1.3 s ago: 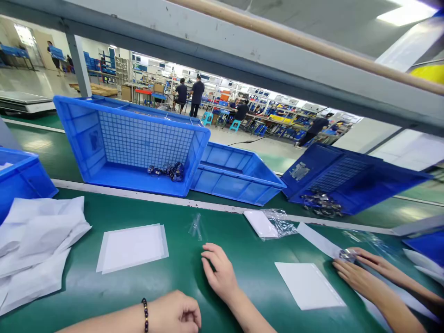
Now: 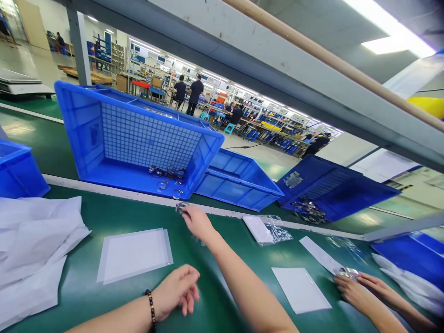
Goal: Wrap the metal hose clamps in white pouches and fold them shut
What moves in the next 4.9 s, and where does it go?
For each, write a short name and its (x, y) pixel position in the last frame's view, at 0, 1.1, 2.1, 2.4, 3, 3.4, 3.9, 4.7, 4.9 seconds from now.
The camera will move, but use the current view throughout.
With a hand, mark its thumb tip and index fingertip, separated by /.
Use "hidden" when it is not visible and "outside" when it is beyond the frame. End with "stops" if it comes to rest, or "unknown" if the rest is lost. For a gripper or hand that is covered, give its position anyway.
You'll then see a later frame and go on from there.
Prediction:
bunch of metal hose clamps: (181, 207) (191, 277) (193, 272) (189, 278) (190, 279) (194, 272) (209, 257) (211, 262) (207, 267)
white pouch: (136, 254) (136, 254) (136, 254) (136, 254) (136, 254) (136, 254) (138, 250) (142, 255) (150, 272)
left hand: (198, 271)/(199, 279) (190, 269)/(193, 261) (188, 270)/(186, 244) (190, 272)/(196, 264) (192, 274)/(197, 274) (192, 279)/(194, 257) (159, 247)/(154, 252) (163, 259)/(163, 267) (172, 276)/(171, 284)
right hand: (186, 215)/(182, 214) (201, 281)/(201, 287) (201, 281)/(198, 282) (198, 290)/(194, 299) (200, 291)/(195, 296) (202, 284)/(202, 290) (212, 269)/(209, 274) (216, 276)/(211, 283) (215, 282)/(209, 289)

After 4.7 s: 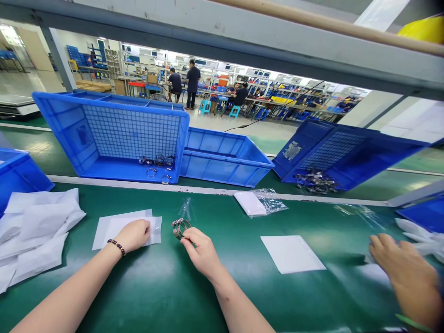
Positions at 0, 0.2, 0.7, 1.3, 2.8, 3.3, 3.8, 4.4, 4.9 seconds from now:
bunch of metal hose clamps: (181, 228) (178, 233) (173, 242) (171, 255) hidden hidden hidden hidden hidden
white pouch: (132, 231) (139, 244) (140, 245) (144, 252) (144, 255) (161, 245) (155, 259) (162, 249) (160, 255)
left hand: (147, 232)/(147, 238) (153, 244)/(153, 250) (157, 248)/(157, 253) (162, 255)/(162, 262) (154, 235)/(149, 243) (150, 232)/(154, 239) (156, 225)/(153, 235) (158, 264)/(168, 240) (161, 230)/(161, 230)
right hand: (185, 238)/(181, 244) (183, 244)/(178, 249) (181, 251)/(177, 255) (175, 264)/(174, 269) (177, 258)/(180, 229) (162, 257)/(159, 250) (166, 261)/(163, 254) (170, 249)/(167, 242) (175, 237)/(179, 238)

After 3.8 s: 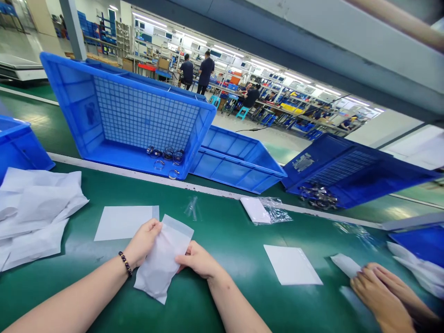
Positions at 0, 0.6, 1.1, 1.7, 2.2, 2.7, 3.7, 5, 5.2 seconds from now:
white pouch: (163, 259) (169, 248) (165, 254) (161, 260) (163, 255) (162, 257) (165, 247) stops
left hand: (165, 222)/(160, 232) (165, 264)/(174, 238) (169, 227)/(167, 227) (161, 225)/(165, 223) (164, 227)/(165, 223) (164, 227)/(168, 222) (162, 224)/(165, 220) (163, 220)/(159, 223) (165, 219)/(160, 222)
right hand: (173, 261)/(168, 252) (178, 249)/(173, 241) (181, 236)/(184, 237) (163, 220)/(160, 220) (173, 214)/(169, 218) (169, 219)/(166, 221) (201, 200)/(198, 202) (200, 221)/(199, 217) (179, 234)/(179, 236)

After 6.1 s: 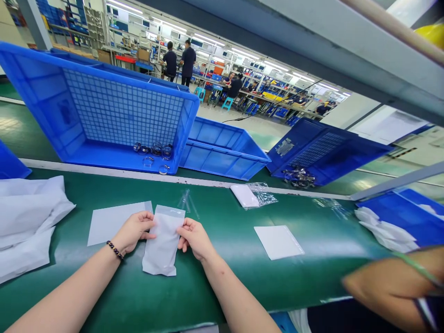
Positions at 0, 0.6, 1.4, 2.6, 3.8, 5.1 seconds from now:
white pouch: (163, 241) (162, 253) (161, 252) (162, 252) (162, 252) (162, 257)
left hand: (160, 223)/(155, 222) (146, 249)/(154, 252) (141, 250)/(144, 259) (148, 255)/(146, 257) (145, 251)/(147, 255) (145, 243)/(150, 247)
right hand: (175, 228)/(178, 228) (182, 255)/(177, 257) (183, 258)/(174, 261) (175, 261)/(172, 260) (180, 257)/(174, 258) (184, 245)/(182, 245)

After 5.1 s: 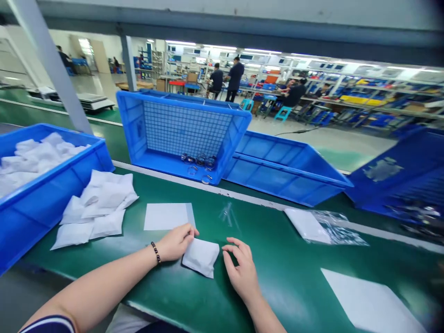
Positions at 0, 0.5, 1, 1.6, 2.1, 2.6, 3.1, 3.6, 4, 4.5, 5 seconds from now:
white pouch: (201, 256) (138, 219) (119, 203) stops
bunch of metal hose clamps: hidden hidden hidden hidden (193, 167) (196, 175) (206, 227) (206, 229) (207, 232) stops
left hand: (189, 237)/(193, 241) (128, 203)/(127, 209) (199, 244)/(205, 248) (219, 294)/(223, 298) (217, 279)/(220, 284) (219, 243)/(219, 246) (204, 216)/(208, 221) (203, 214)/(204, 219) (209, 220)/(208, 220) (210, 222)/(212, 224) (209, 223)/(211, 222)
right hand: (225, 252)/(223, 251) (225, 256)/(222, 256) (227, 250)/(223, 251) (207, 201)/(203, 201) (194, 168)/(193, 169) (197, 179)/(195, 180) (209, 236)/(206, 238) (221, 242)/(215, 245) (219, 235)/(221, 237) (218, 237)/(218, 228) (210, 238)/(211, 240)

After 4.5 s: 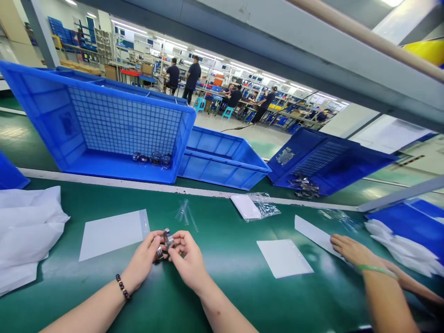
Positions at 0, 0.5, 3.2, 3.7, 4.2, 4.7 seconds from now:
bunch of metal hose clamps: (164, 245) (161, 248) hidden hidden (182, 222) (176, 229)
white pouch: (114, 234) (114, 234) hidden hidden (117, 225) (116, 232)
right hand: (171, 249)/(172, 239) (162, 254)/(164, 256) unknown

